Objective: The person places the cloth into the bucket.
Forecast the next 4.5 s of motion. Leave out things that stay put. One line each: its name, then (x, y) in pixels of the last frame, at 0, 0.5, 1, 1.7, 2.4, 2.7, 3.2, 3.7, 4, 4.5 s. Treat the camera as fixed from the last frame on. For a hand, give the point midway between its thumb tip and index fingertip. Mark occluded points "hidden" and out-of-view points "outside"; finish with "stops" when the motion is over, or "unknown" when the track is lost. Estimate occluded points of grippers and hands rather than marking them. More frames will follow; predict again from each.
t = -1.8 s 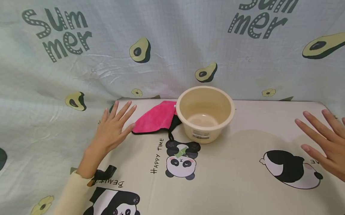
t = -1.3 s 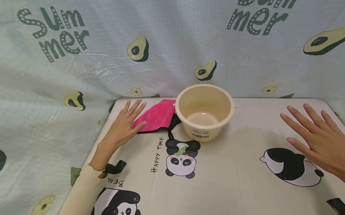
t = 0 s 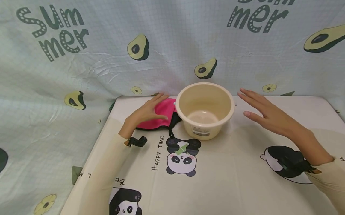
pink and black cloth: (161, 114) (161, 114) (162, 117) (158, 114) (158, 103) (159, 99) (158, 96) (158, 93) (155, 89) (154, 85)
left hand: (166, 108) (168, 113) (168, 114) (165, 106) (159, 97) (159, 95) (157, 91) (157, 89) (154, 86) (152, 82)
right hand: (239, 104) (227, 103) (222, 104) stops

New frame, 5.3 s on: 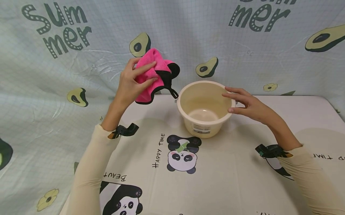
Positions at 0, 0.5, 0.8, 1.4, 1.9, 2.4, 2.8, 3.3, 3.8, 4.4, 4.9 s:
pink and black cloth: (156, 74) (160, 71) (165, 69) (171, 68) (172, 69) (178, 68) (188, 66) (196, 72) (203, 76) (203, 86) (199, 95)
left hand: (153, 71) (157, 68) (163, 67) (169, 66) (170, 68) (174, 66) (183, 64) (191, 69) (199, 71) (198, 80) (200, 92)

